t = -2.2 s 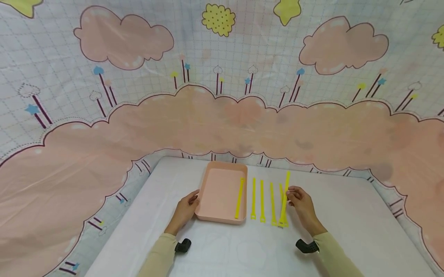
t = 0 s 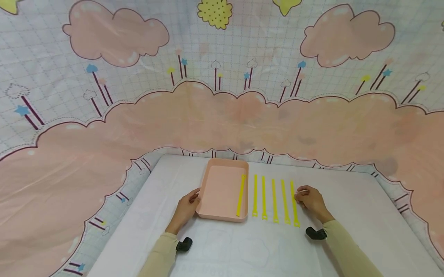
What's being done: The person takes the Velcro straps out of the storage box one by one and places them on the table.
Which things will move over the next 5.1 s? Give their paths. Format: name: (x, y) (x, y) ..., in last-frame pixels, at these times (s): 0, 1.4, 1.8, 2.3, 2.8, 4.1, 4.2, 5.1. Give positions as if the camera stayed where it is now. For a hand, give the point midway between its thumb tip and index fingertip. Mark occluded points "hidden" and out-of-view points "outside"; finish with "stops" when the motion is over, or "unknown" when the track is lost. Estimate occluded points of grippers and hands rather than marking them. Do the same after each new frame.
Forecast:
right hand: (291, 194) (270, 185) (260, 185) (247, 186) (235, 189) (234, 201) stops

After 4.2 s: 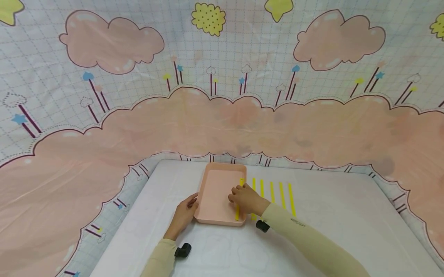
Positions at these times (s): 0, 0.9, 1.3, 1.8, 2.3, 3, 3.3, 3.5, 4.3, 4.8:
yellow Velcro strap: (239, 199) (237, 200) (236, 200) (236, 200) (234, 201) (230, 201) (231, 194) (233, 191) (239, 186) (249, 186)
right hand: (232, 207) (230, 204) (228, 204) (228, 205) (227, 205) (225, 202) (225, 196) (226, 193) (237, 178) (246, 176)

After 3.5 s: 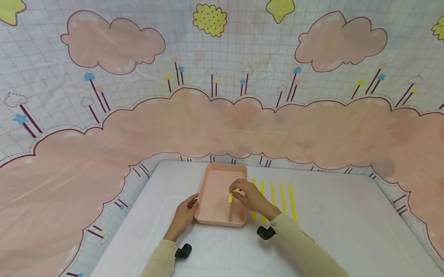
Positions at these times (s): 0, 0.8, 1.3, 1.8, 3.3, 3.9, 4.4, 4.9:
yellow Velcro strap: (234, 192) (240, 187) (249, 187) (265, 188) (306, 201) (307, 204) (306, 206) (305, 208)
right hand: (226, 194) (238, 179) (246, 177) (262, 178) (302, 188) (302, 191) (299, 194) (299, 196)

